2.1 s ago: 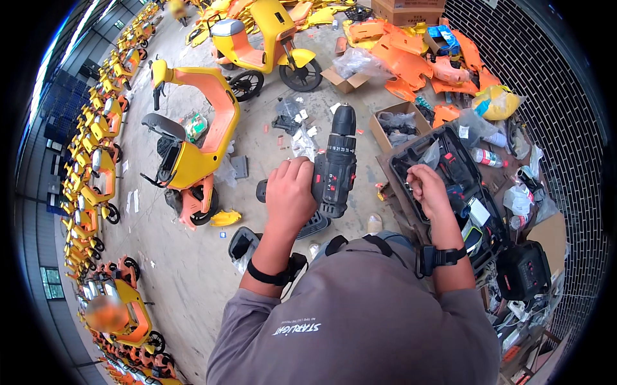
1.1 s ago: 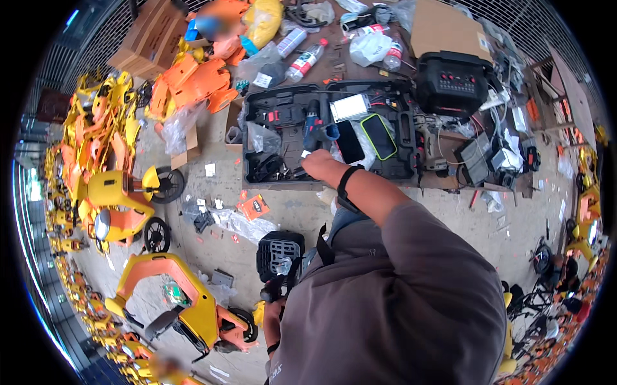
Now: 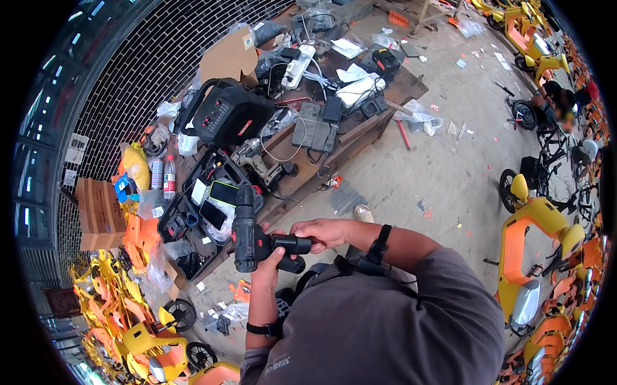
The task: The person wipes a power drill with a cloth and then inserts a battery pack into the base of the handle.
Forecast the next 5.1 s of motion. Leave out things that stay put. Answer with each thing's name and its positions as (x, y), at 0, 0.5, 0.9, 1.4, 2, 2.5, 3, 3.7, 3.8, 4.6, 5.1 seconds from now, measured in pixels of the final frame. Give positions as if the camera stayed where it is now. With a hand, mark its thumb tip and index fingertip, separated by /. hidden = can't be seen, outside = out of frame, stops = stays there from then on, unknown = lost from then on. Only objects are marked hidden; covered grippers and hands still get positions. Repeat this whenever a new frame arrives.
black cordless power drill: (248, 239) (261, 222) (251, 219) (241, 204) (234, 176) (271, 122) (288, 104) (314, 62) (321, 59) (344, 69) (351, 89)
black drill battery pack: (291, 244) (304, 223) (291, 219) (279, 209) (272, 189) (313, 136) (330, 118) (356, 77) (361, 73) hidden hidden
thin black charger cable: (362, 98) (362, 98) (362, 98) (362, 98) (362, 98) (374, 88) (375, 89) (373, 68) (373, 63) (376, 63) (368, 76)
left hand: (284, 250)/(267, 226) (294, 222)/(277, 214) (281, 216)/(267, 211) (268, 207)/(259, 198) (263, 184)/(252, 174) (305, 128)/(287, 128) (324, 108)/(302, 111) (354, 70)/(327, 70) (361, 69)/(330, 64) (370, 81)/(341, 71) (370, 103)/(341, 87)
right hand: (297, 232)/(292, 242) (311, 160)/(315, 167) (322, 152)/(322, 161) (322, 157)/(321, 165) (376, 110)/(375, 116) (391, 67)/(394, 69) (384, 66)/(388, 65) (381, 62)/(378, 59) (376, 63)/(373, 60) (373, 73)/(376, 71) (372, 95)/(371, 95)

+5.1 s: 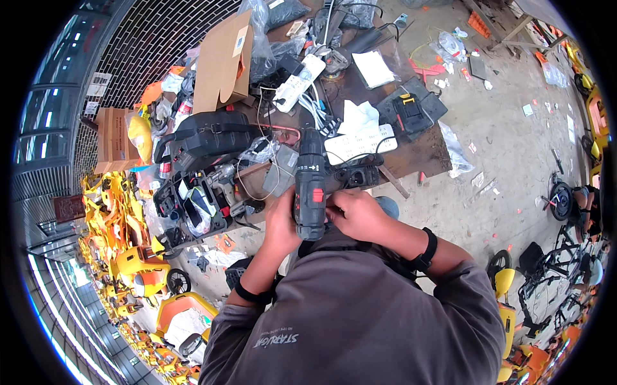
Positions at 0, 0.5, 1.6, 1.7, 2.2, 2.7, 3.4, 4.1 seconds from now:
black cordless power drill: (310, 191) (268, 230) (290, 250) (287, 245) (285, 225) (294, 229) (247, 234) (260, 230)
thin black charger cable: (353, 164) (321, 191) (314, 224) (315, 219) (317, 193) (321, 190) (311, 190) (313, 192)
left hand: (323, 218)/(299, 184) (292, 246)/(265, 228) (305, 272)/(288, 252) (304, 268)/(286, 247) (299, 241)/(278, 227) (304, 246)/(283, 230) (286, 239)/(270, 225) (299, 239)/(282, 223)
right hand: (329, 212)/(331, 207) (291, 239)/(293, 235) (311, 265)/(312, 261) (307, 260)/(312, 256) (305, 232)/(303, 226) (308, 235)/(310, 233) (293, 230)/(294, 224) (301, 228)/(305, 222)

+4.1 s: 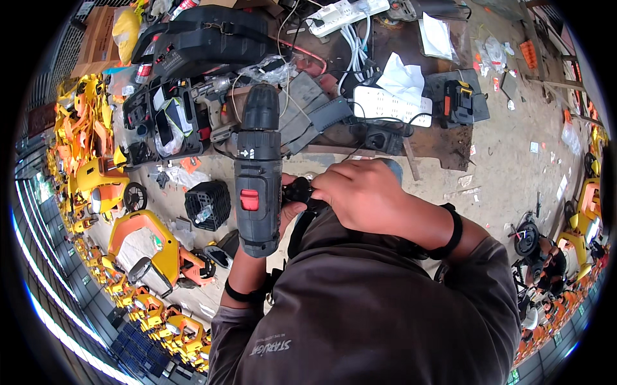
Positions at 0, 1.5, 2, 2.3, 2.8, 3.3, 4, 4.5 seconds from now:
black cordless power drill: (258, 181) (242, 167) (259, 161) (266, 152) (242, 173) (241, 185) (230, 191) (241, 203)
black drill battery pack: (298, 191) (317, 197) (331, 193) (334, 178) (298, 182) (296, 192) (281, 191) (276, 205)
thin black charger cable: (353, 154) (367, 161) (379, 165) (380, 155) (442, 119) (375, 130) (378, 117) (378, 117)
left hand: (309, 205)/(291, 178) (296, 198)/(277, 159) (312, 195)/(293, 156) (316, 177)/(297, 149) (282, 185)/(260, 167) (284, 197)/(260, 180) (269, 198)/(250, 182) (276, 218)/(255, 198)
right hand: (321, 195)/(328, 189) (361, 185)/(360, 171) (365, 189)/(366, 171) (383, 172)/(381, 163) (476, 110)/(476, 107) (368, 135)/(372, 133) (321, 185)/(317, 157) (287, 217)/(273, 198)

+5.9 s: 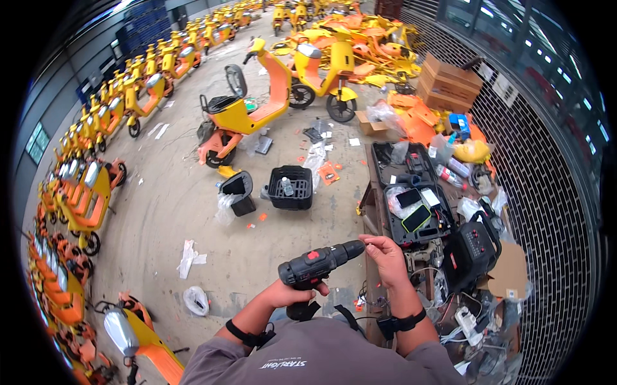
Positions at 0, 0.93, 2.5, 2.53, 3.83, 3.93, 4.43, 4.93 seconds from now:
black cordless power drill: (313, 266) (164, 259) (90, 213) (89, 215) (72, 216) (70, 219) (59, 243) (56, 263)
black drill battery pack: (302, 311) (170, 296) (105, 225) (104, 227) (78, 212) (77, 216) (65, 241) (61, 257)
left hand: (312, 295)/(325, 276) (168, 279)/(179, 266) (94, 221)/(100, 213) (94, 222)/(99, 215) (71, 214)/(78, 214) (69, 220)/(76, 218) (59, 247)/(64, 241) (56, 264)/(60, 261)
right hand: (369, 246)/(366, 240) (183, 228)/(181, 218) (86, 194)/(87, 198) (85, 195)/(87, 199) (70, 201)/(72, 207) (68, 206)/(70, 211) (55, 232)/(57, 236) (51, 254)/(53, 258)

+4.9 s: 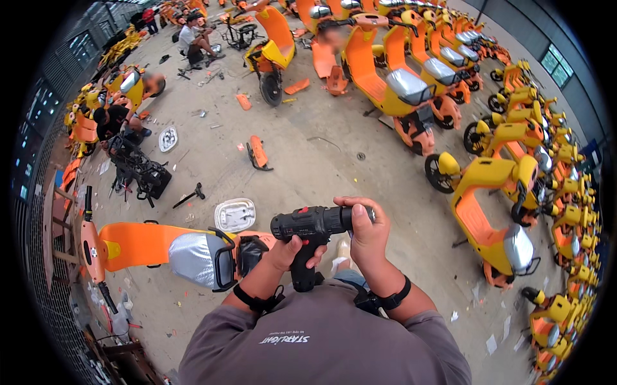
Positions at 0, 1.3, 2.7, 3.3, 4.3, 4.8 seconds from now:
black cordless power drill: (310, 223) (234, 60) (185, 45) (167, 43) (157, 40) (154, 56)
black drill battery pack: (303, 283) (237, 75) (179, 49) (165, 44) (151, 44) (159, 54)
left hand: (292, 239)/(328, 229) (230, 58)/(241, 63) (185, 42)/(189, 46) (167, 41)/(169, 45) (156, 39)/(160, 41) (153, 56)/(155, 56)
right hand: (356, 205)/(347, 202) (263, 47)/(258, 54) (207, 36)/(201, 35) (182, 37)/(176, 37) (168, 34)/(166, 35) (172, 40)/(173, 40)

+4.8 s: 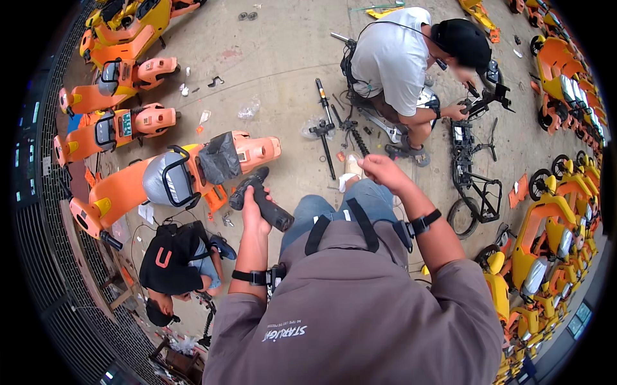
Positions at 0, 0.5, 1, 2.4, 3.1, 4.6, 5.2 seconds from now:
black cordless power drill: (255, 191) (274, 154) (258, 149) hidden outside outside outside
black drill battery pack: (283, 222) (294, 184) hidden hidden hidden hidden hidden
black Y-shaped socket wrench: (345, 124) (345, 124) (347, 127) (331, 43) outside outside outside
left hand: (251, 189)/(263, 190) (270, 157)/(278, 160) (253, 150)/(263, 157) (216, 110)/(215, 116) outside outside outside
right hand: (358, 162)/(363, 172) (348, 124)/(348, 127) (345, 138)/(351, 133) (336, 42)/(342, 48) outside outside outside

